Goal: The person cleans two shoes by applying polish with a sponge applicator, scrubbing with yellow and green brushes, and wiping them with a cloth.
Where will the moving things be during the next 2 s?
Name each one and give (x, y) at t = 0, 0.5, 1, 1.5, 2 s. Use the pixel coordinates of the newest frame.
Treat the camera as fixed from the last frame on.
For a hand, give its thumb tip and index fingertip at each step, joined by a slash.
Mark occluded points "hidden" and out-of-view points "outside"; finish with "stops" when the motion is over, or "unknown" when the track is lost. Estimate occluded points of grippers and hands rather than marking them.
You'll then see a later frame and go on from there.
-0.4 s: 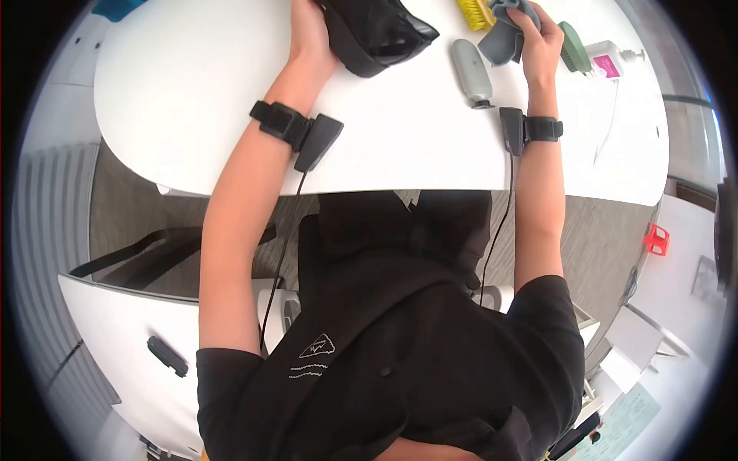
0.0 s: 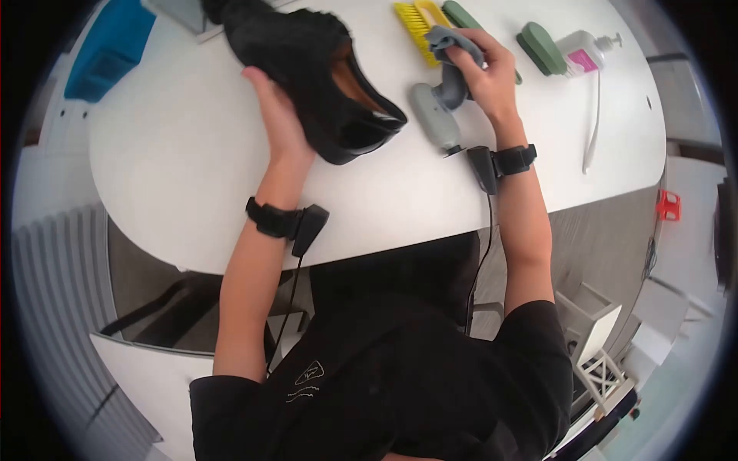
black leather shoe: (317, 81) (309, 75) (302, 72) (291, 77) (291, 80)
gray-blue cloth: (452, 62) (442, 65) (428, 70) (398, 70) (398, 70)
right hand: (453, 48)/(451, 34) (441, 52)/(440, 38) (432, 63)/(426, 41) (446, 49)/(446, 40) (481, 69)/(479, 60)

